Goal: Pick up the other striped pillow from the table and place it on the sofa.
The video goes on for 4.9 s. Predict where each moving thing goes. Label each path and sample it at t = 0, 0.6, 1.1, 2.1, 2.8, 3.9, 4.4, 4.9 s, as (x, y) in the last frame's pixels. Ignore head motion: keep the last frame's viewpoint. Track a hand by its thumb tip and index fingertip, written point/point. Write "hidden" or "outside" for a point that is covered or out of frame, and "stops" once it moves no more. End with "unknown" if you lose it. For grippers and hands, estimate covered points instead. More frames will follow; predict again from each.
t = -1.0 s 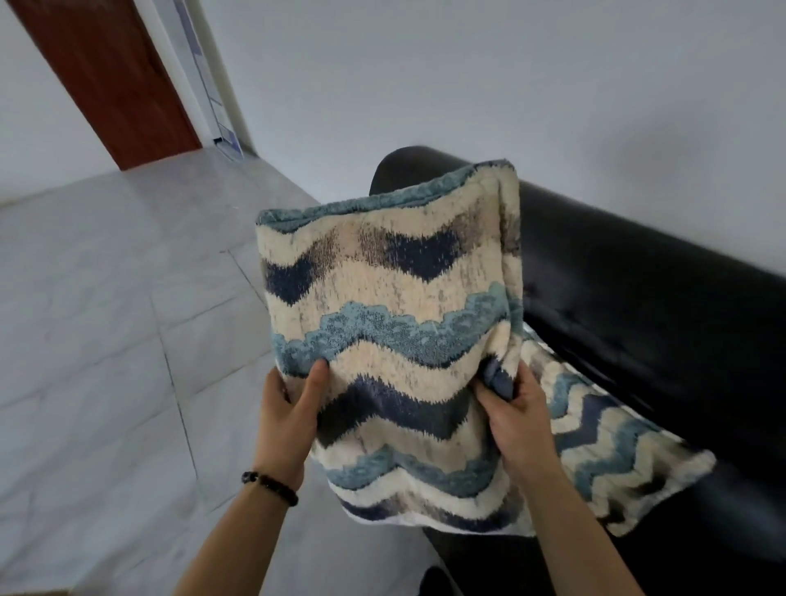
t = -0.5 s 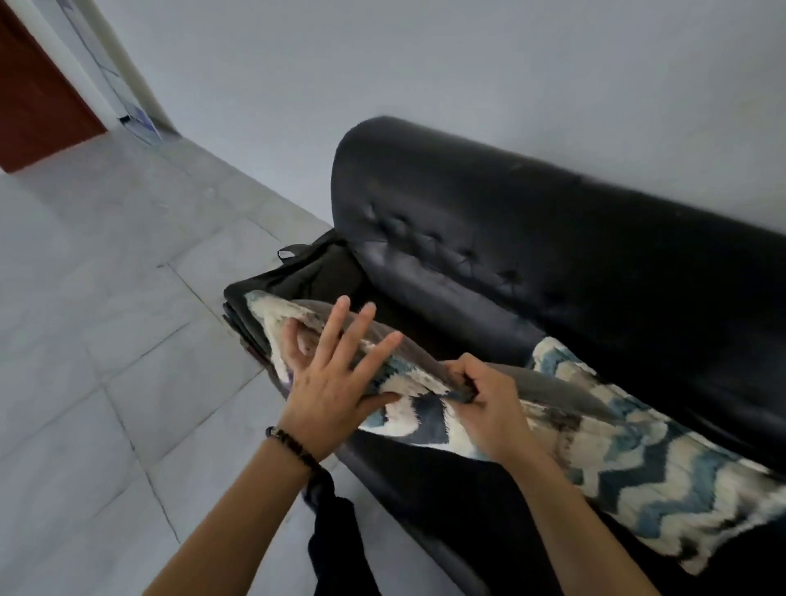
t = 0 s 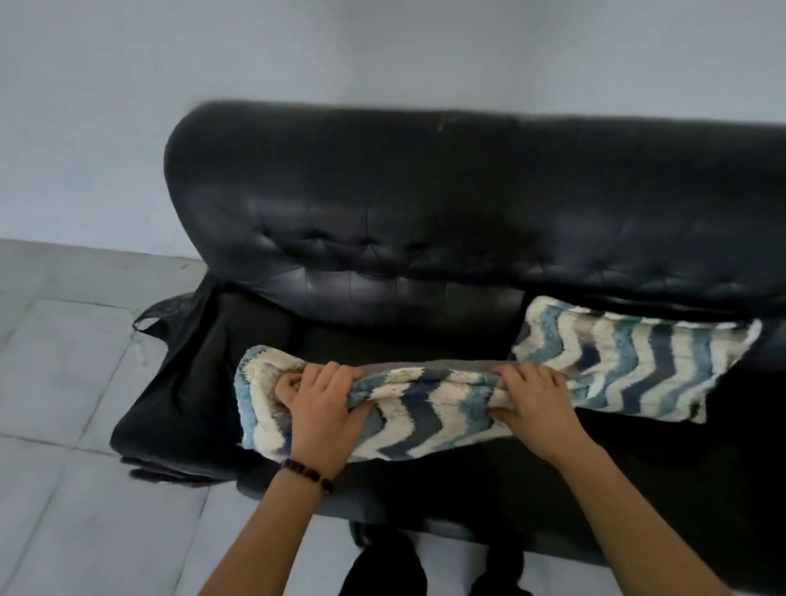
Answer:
blue and cream zigzag striped pillow: (405, 412) (384, 337) (378, 319) (371, 311) stops
left hand: (368, 395)/(356, 384) (348, 317)/(338, 306) (333, 337)/(298, 333) (305, 323)/(287, 317) (345, 282)/(336, 273) unknown
right hand: (487, 412)/(492, 372) (440, 337)/(442, 312) (419, 347)/(475, 345) (446, 349)/(452, 350) (409, 291)/(418, 282) (374, 373)/(356, 355) (436, 382)/(437, 353) (431, 334)/(468, 333)

